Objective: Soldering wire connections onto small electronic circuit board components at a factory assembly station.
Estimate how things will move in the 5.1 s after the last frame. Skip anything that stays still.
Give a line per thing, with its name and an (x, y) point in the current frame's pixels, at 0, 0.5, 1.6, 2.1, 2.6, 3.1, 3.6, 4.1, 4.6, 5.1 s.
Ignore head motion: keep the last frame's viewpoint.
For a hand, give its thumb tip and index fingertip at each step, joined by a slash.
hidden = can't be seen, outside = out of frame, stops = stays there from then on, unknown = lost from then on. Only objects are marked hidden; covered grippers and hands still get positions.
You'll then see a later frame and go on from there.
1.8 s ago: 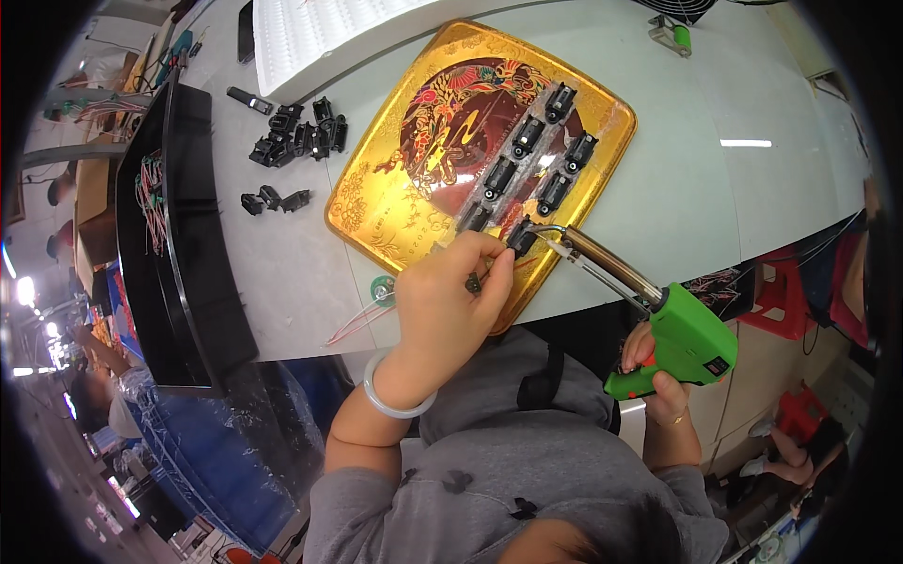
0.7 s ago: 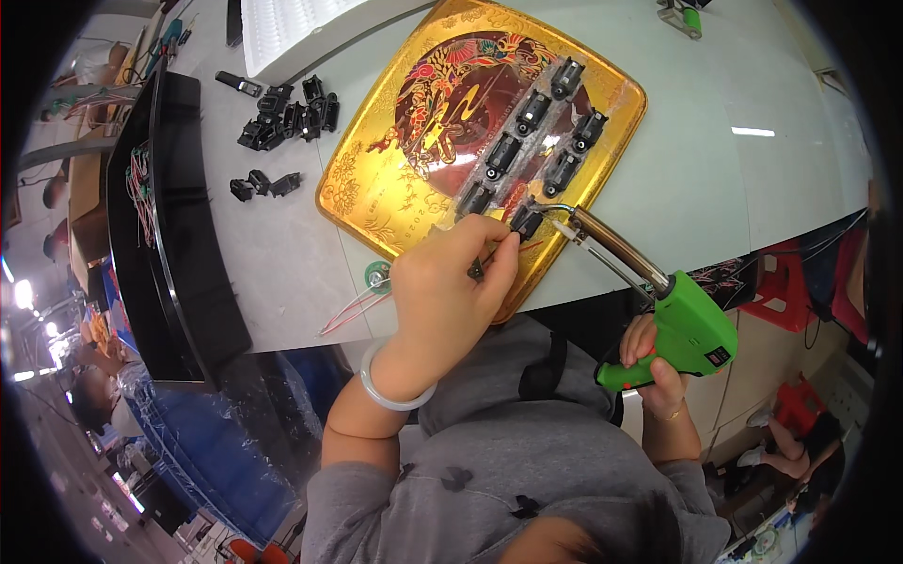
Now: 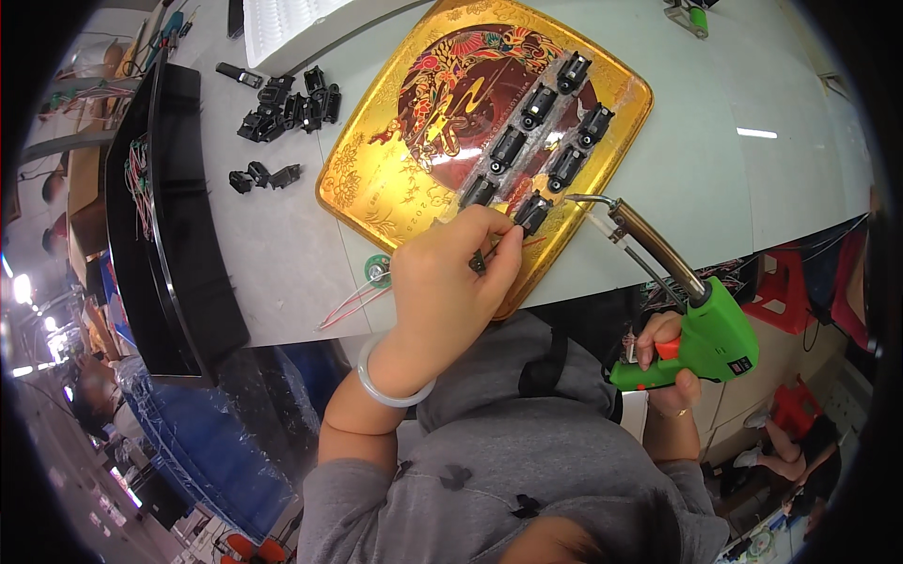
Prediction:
green soldering gun: (713, 321) (715, 314) (725, 305) (721, 310) (724, 309) (707, 321) (706, 313) (704, 317) (704, 322) (710, 332)
green circuit board with wires: (477, 262) (478, 262) (441, 255) (439, 251) (433, 249) (453, 236) stops
left hand: (513, 237)/(504, 236) (516, 238)/(507, 237) (511, 264)/(507, 257) (500, 262)/(496, 251) (505, 278)/(513, 271) (492, 265)/(492, 269) (500, 260)/(493, 262) (501, 261)/(493, 264) (497, 259)/(494, 263) (495, 256)/(494, 260)
right hand: (690, 382)/(655, 337) (702, 380)/(660, 326) (738, 375)/(670, 319) (732, 378)/(663, 325) (734, 380)/(668, 329) (718, 384)/(653, 341) (718, 377)/(661, 357) (715, 379)/(662, 360) (710, 389)/(661, 365) (714, 403)/(656, 352)

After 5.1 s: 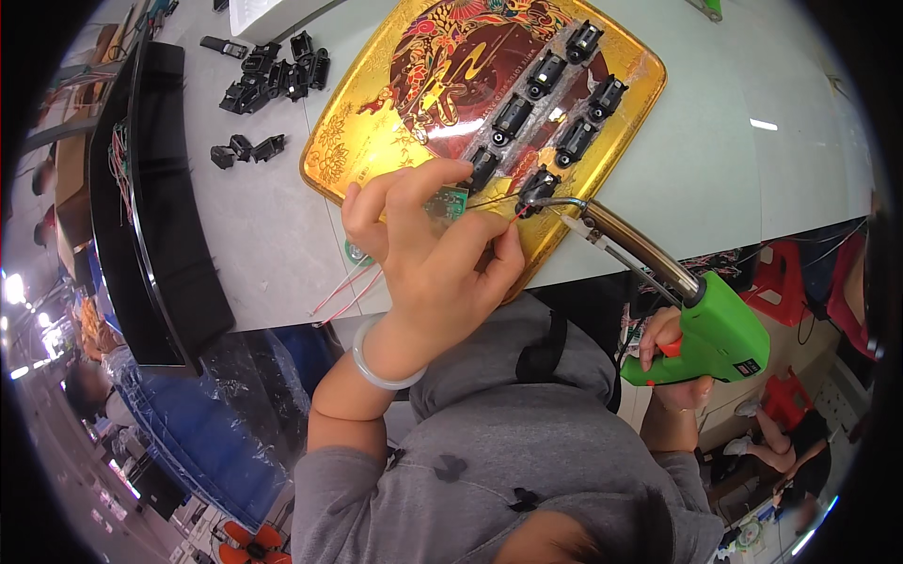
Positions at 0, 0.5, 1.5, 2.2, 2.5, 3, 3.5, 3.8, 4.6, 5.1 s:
green soldering gun: (715, 319) (728, 308) (737, 139) (748, 141) (749, 147) (758, 153) (747, 154) (747, 160) (742, 154) (759, 161)
green circuit board with wires: (449, 204) (451, 203) (333, 285) (121, 252) (137, 229) (107, 257) (107, 257) hidden hidden hidden
black plastic holder: (536, 192) (536, 192) (323, 379) hidden hidden hidden hidden hidden hidden hidden
left hand: (492, 231)/(492, 235) (494, 233)/(492, 240) (251, 386)/(231, 354) (119, 228)/(121, 227) (132, 214)/(136, 211) (60, 204)/(67, 203) unknown
right hand: (718, 393)/(658, 337) (728, 382)/(676, 332) (745, 203)/(696, 136) (750, 206)/(706, 137) (751, 207)/(706, 138) (757, 224)/(715, 148) (748, 224)/(703, 156) (745, 229)/(699, 161) (740, 224)/(693, 158) (745, 230)/(705, 153)

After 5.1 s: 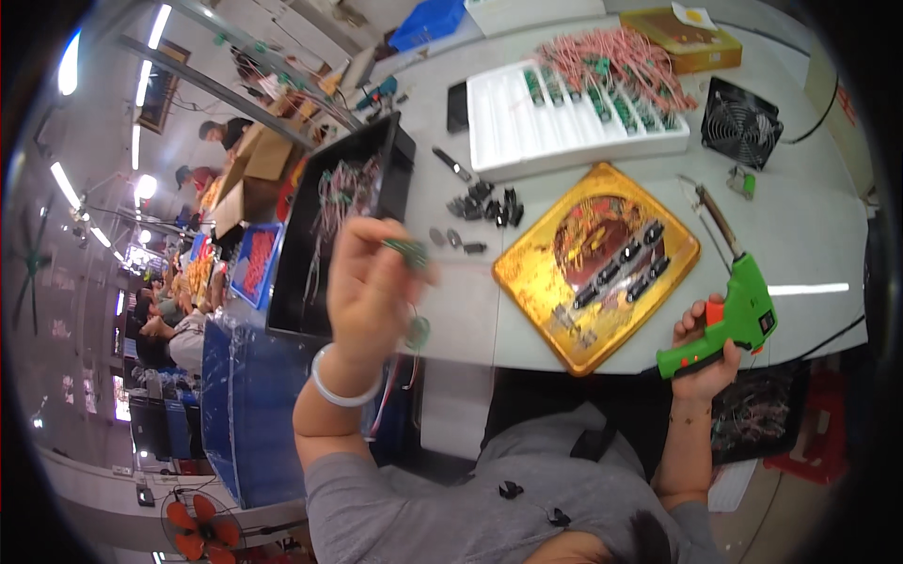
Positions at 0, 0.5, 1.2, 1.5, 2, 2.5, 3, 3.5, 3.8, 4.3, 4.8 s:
green soldering gun: (746, 295) (710, 347) (686, 363) (720, 367) (687, 387) (680, 384) (679, 383) (676, 387) (676, 388) (694, 388) (695, 385)
green circuit board with wires: (406, 252) (570, 378) (566, 386) (511, 320) (540, 292) stops
left hand: (393, 252)/(394, 240) (556, 383)/(556, 367) (584, 399)/(581, 388) (536, 310)/(527, 317) (565, 295)/(555, 297) stops
right hand: (733, 342)/(713, 297) (618, 409)/(660, 335) (605, 395)/(621, 358) (674, 422)/(672, 359) (659, 432)/(647, 397) (652, 427)/(640, 408) (650, 424)/(638, 412) (644, 427)/(635, 419) (641, 428)/(633, 419) (664, 440)/(653, 408) (666, 436)/(653, 407)

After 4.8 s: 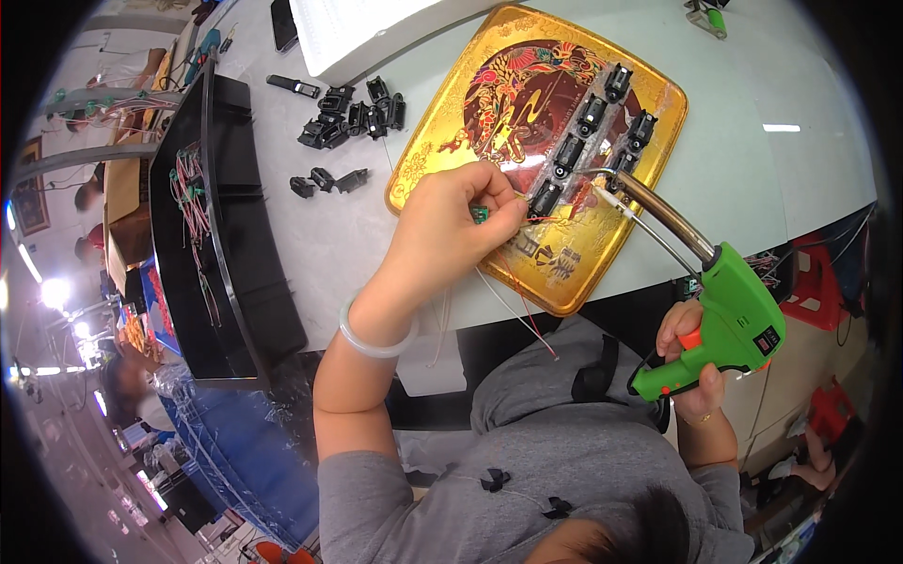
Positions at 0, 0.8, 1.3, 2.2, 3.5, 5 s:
green soldering gun: (734, 296) (735, 303) (722, 297) (714, 291) (724, 305) (715, 289)
left hand: (519, 210)/(504, 213) (514, 242)/(506, 232) (505, 232)/(496, 229) (513, 237)/(501, 238) (505, 233)/(497, 236) unknown
right hand: (714, 377)/(680, 330) (721, 383)/(678, 320) (712, 373)/(673, 327) (702, 364)/(675, 347) stops

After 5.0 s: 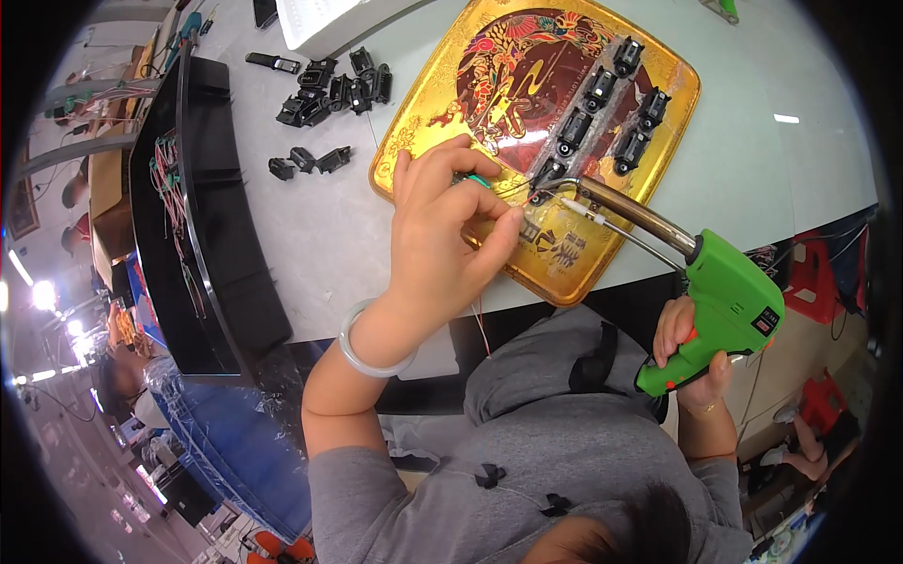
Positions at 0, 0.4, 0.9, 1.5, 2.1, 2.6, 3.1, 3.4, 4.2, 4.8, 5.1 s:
green soldering gun: (725, 282) (724, 283) (792, 212) (769, 134) (770, 136) (765, 126) (757, 128) (755, 119) (762, 128) stops
green circuit board with wires: hidden hidden (475, 181) (478, 188) (474, 185) (463, 184) (445, 174) (203, 323) (190, 219) (146, 264) (146, 264)
black plastic holder: (546, 180) (546, 180) (546, 180) (546, 180) (546, 180) (546, 180) (494, 148) (239, 396) hidden hidden hidden
right hand: (732, 361)/(678, 340) (729, 363)/(676, 339) (796, 301)/(736, 219) (786, 203)/(722, 137) (786, 202)/(722, 137) (779, 197)/(722, 136) (772, 195)/(721, 135) (772, 184)/(717, 128) (774, 189)/(725, 133) (780, 198)/(725, 140) (782, 194)/(723, 134)

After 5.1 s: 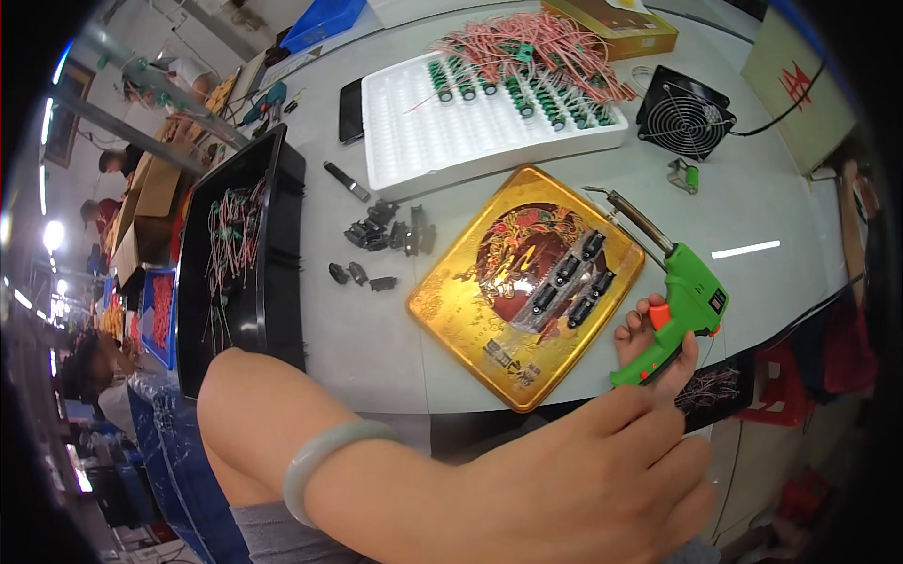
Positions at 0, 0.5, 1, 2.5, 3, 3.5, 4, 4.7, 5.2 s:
green circuit board with wires: hidden hidden (473, 65) outside (437, 4) outside (330, 43) (419, 88) (439, 37)
left hand: (652, 551)/(667, 525) (516, 46)/(497, 39) (493, 71)/(483, 66) outside (430, 1)/(430, 4) outside (318, 38)/(327, 43) (417, 75)/(427, 90) (448, 26)/(443, 28)

